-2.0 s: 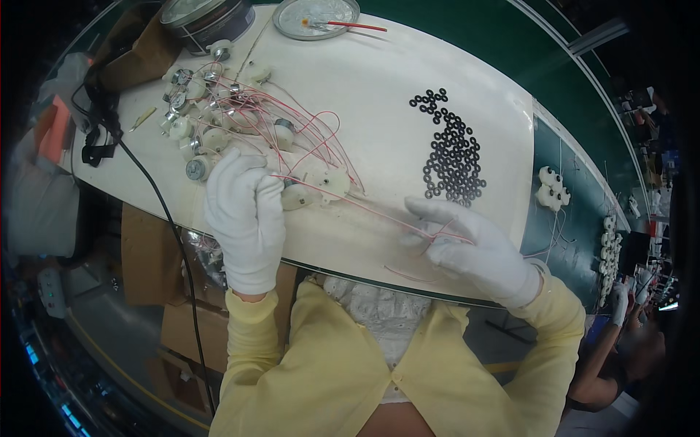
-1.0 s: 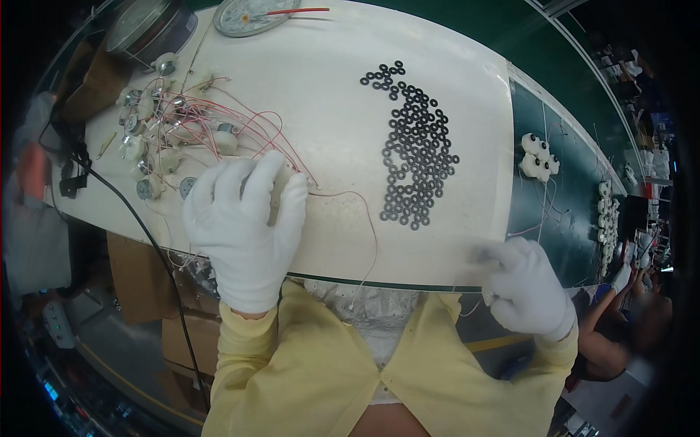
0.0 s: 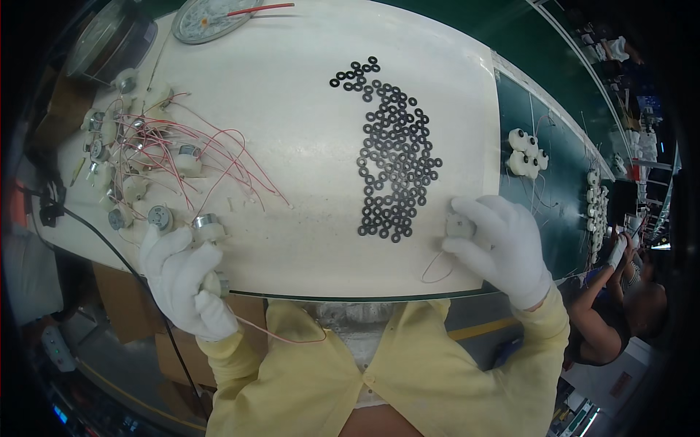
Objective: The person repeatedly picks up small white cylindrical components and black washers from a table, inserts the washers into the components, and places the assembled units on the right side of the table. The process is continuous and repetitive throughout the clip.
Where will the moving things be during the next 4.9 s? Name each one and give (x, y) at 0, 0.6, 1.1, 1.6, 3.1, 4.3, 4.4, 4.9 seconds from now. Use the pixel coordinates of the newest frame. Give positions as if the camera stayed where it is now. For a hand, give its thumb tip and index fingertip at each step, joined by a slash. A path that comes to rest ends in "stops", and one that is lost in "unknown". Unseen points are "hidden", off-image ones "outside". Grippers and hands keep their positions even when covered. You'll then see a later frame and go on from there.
white geared motor with red wires: (459, 227) (486, 251) (430, 239) (421, 243) (491, 245) (542, 176) stops
white geared motor with red wires: (215, 285) (221, 283) (219, 288) (220, 288) (205, 283) (318, 352) (332, 349) (501, 295)
left hand: (207, 293)/(208, 249) (206, 286)/(216, 246) (205, 290)/(216, 250) (207, 291)/(218, 252) (183, 287)/(195, 235) (329, 398)/(344, 396) (353, 398)/(376, 400) (213, 237)/(206, 212)
right hand: (456, 242)/(462, 205) (463, 260)/(478, 237) (436, 261)/(442, 226) (425, 261)/(430, 233) (473, 253)/(495, 217) (602, 231)/(578, 188) (601, 229)/(561, 189) (492, 238)/(455, 277)

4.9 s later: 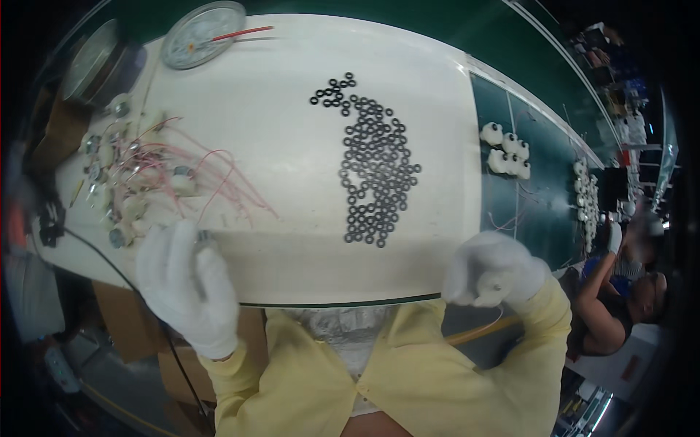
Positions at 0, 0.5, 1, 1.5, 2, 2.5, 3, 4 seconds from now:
white geared motor with red wires: (489, 291) (470, 263) (451, 236) (431, 210) (429, 220) (442, 230) (472, 221) (530, 162)
white geared motor with red wires: (203, 239) (208, 248) (226, 257) (232, 254) (233, 255) (231, 253) (227, 252) (222, 252)
black washer: hidden hidden hidden hidden hidden hidden (478, 214) (529, 158)
left hand: (210, 251)/(203, 228) (205, 253)/(197, 229) (222, 254)/(214, 229) (229, 256)/(217, 227) (229, 257)/(217, 231) (234, 254)/(218, 229) (226, 249)/(212, 226) (223, 247)/(212, 223)
right hand: (475, 237)/(443, 277) (499, 139)/(486, 126) (477, 216)/(474, 195) (430, 226)/(428, 191) (429, 238)/(428, 206) (443, 241)/(441, 216) (490, 220)/(486, 190) (537, 172)/(533, 140)

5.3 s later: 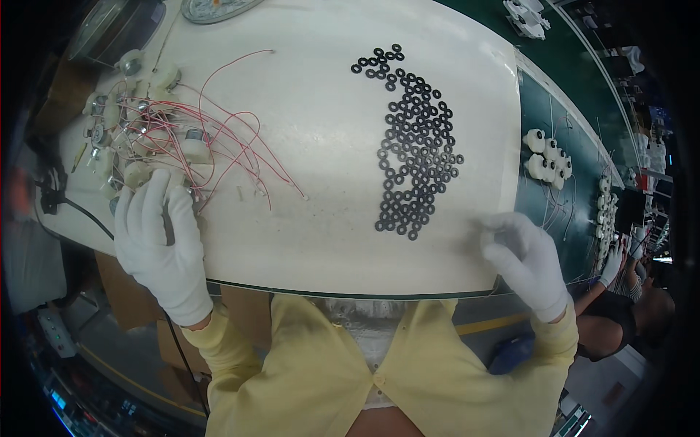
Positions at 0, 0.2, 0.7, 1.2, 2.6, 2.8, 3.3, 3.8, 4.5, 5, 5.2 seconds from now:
white geared motor with red wires: (489, 240) (470, 218) (452, 212) (457, 215) (470, 235) (492, 225) (501, 227) (572, 199) (564, 190) stops
white geared motor with red wires: (182, 194) (193, 186) (199, 191) (201, 187) (205, 188) (207, 188) (202, 188) (192, 191) stops
black washer: hidden hidden hidden hidden hidden (486, 226) (505, 223) (574, 198) (562, 185) hidden hidden
left hand: (172, 191)/(163, 174) (192, 193)/(183, 171) (217, 196)/(190, 154) (201, 199)/(183, 165) (214, 191)/(192, 153) (213, 194)/(192, 157) (198, 198)/(181, 162) (185, 201)/(170, 169) (183, 198)/(166, 165) stops
right hand: (486, 249)/(482, 221) (465, 240)/(466, 201) (449, 235)/(453, 189) (451, 234)/(463, 201) (474, 238)/(475, 216) (505, 211)/(496, 196) (485, 248)/(505, 204) (562, 208)/(575, 180) (555, 205)/(566, 183) stops

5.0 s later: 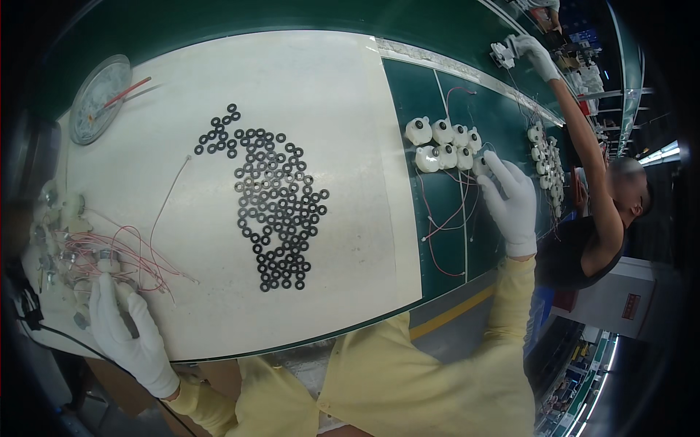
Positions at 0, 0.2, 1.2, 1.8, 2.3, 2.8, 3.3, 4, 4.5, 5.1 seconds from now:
white geared motor with red wires: (125, 295) (124, 296) (126, 296) (141, 293) (198, 426) (496, 359) (362, 258) (346, 263) (354, 278) (348, 276)
white geared motor with red wires: (107, 262) (107, 262) (107, 262) (107, 262) (107, 262) (120, 245) (151, 285) (171, 290) (165, 290) (164, 289)
left hand: (125, 297)/(103, 274) (124, 298)/(102, 275) (127, 300)/(104, 277) (149, 288)/(120, 265) outside/(193, 412) (124, 257)/(110, 234) (158, 293)/(137, 273) (177, 295)/(155, 277) (176, 298)/(148, 279) (175, 300)/(146, 282)
right hand: (481, 180)/(487, 152) (479, 179)/(484, 152) (423, 164)/(427, 97) (418, 173)/(414, 121) outside/(166, 418) (481, 349)/(437, 372) (364, 274)/(358, 242) (349, 279)/(336, 245) (358, 293)/(347, 269) (349, 290)/(343, 261)

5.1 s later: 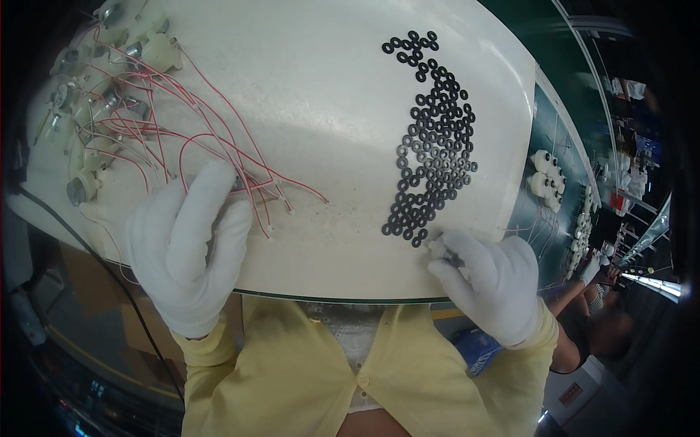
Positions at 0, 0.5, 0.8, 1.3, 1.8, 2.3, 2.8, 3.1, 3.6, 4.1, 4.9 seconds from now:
white geared motor with red wires: (442, 250) (470, 228) (485, 234) (516, 242) (556, 194) hidden hidden hidden hidden hidden hidden
white geared motor with red wires: (236, 184) (230, 181) (218, 186) (199, 189) (218, 190) (207, 205) (321, 200) (388, 199) (424, 303) (601, 361) (461, 240)
black washer: hidden (461, 229) (487, 240) (519, 249) hidden hidden hidden hidden hidden hidden hidden
left hand: (237, 203)/(223, 164) (229, 198)/(213, 158) (210, 199)/(199, 161) (191, 197)/(182, 157) (220, 194)/(214, 151) (220, 197)/(202, 172) (289, 225)/(243, 217) (128, 211)/(62, 196) (179, 152)/(122, 96) (91, 26)/(94, 16) (229, 145)/(216, 143)
right hand: (434, 263)/(452, 235) (470, 227)/(474, 209) (493, 229)/(511, 205) (505, 247)/(526, 225) (552, 206)/(563, 184) (585, 231)/(595, 209) (258, 157)/(208, 192) (384, 145)/(316, 135) (345, 353)/(268, 243) outside/(607, 286) (450, 264)/(461, 246)

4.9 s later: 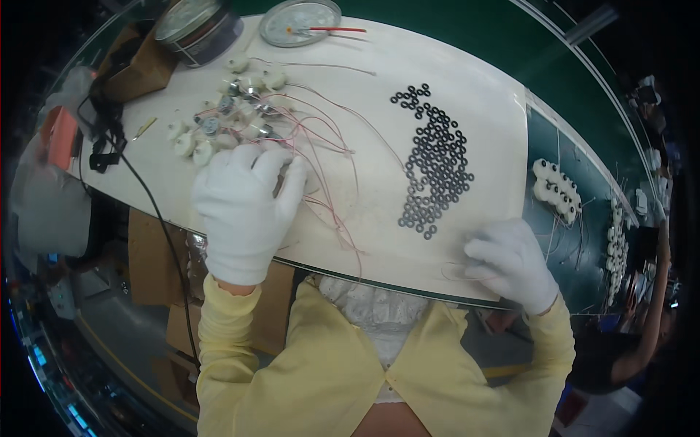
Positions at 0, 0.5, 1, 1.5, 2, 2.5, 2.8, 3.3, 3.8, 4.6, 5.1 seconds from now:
white geared motor with red wires: (477, 249) (498, 257) (463, 247) (453, 243) (468, 253) (500, 245) (493, 241) (576, 248) (573, 229) hidden hidden
white geared motor with red wires: (299, 178) (299, 178) (314, 210) (311, 223) (310, 255) (306, 252) (296, 245) (278, 243) (271, 245) (373, 341) (472, 277)
black washer: hidden hidden hidden hidden hidden (507, 240) (500, 238) (581, 245) (576, 223) hidden hidden
left hand: (299, 159)/(292, 156) (284, 165)/(272, 157) (311, 213)/(304, 185) (330, 245)/(323, 208) (326, 253)/(317, 217) (323, 248)/(315, 214) (313, 245)/(308, 210) (292, 244)/(273, 206) (286, 254)/(251, 214) (367, 357)/(389, 350) (304, 172)/(310, 147)
right hand: (471, 273)/(474, 250) (554, 262)/(563, 231) (460, 266)/(467, 231) (460, 257)/(452, 233) (487, 266)/(467, 244) (505, 240)/(501, 216) (499, 246)/(507, 217) (565, 253)/(578, 232) (567, 239)/(581, 219) (609, 225)/(572, 185) (458, 247)/(434, 268)

